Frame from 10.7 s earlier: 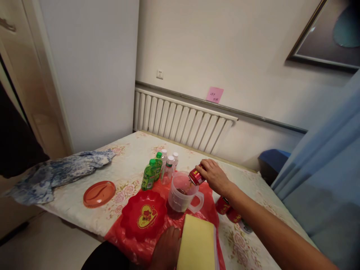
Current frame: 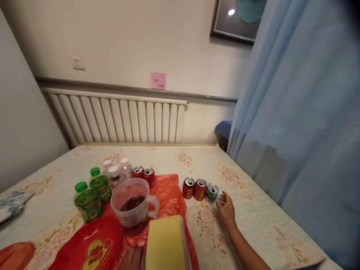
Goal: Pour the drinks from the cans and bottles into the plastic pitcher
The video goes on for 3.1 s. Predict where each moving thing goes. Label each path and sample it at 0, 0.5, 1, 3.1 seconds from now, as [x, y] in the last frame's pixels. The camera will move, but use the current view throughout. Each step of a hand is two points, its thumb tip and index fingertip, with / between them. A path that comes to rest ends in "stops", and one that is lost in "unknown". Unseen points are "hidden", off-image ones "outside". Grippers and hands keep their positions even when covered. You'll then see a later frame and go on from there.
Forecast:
green drink can: [211, 194] [213, 198] [210, 206] [140, 190]
right hand: [216, 200]/[220, 193] [212, 203]/[215, 188] [207, 210]/[210, 196] [144, 186]/[132, 185]

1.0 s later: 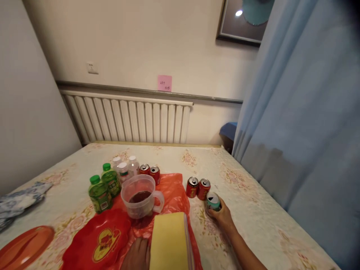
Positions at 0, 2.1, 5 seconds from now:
green drink can: [213, 204] [147, 184] [140, 187]
right hand: [209, 208]/[213, 195] [151, 180]/[140, 179] [151, 197]/[151, 197]

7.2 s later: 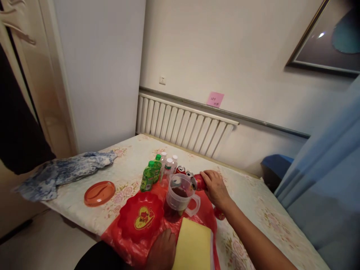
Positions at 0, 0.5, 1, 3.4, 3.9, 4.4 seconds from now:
right hand: [207, 184]/[200, 173] [202, 180]/[195, 173] [201, 179]/[192, 173] [199, 184]/[200, 176] unknown

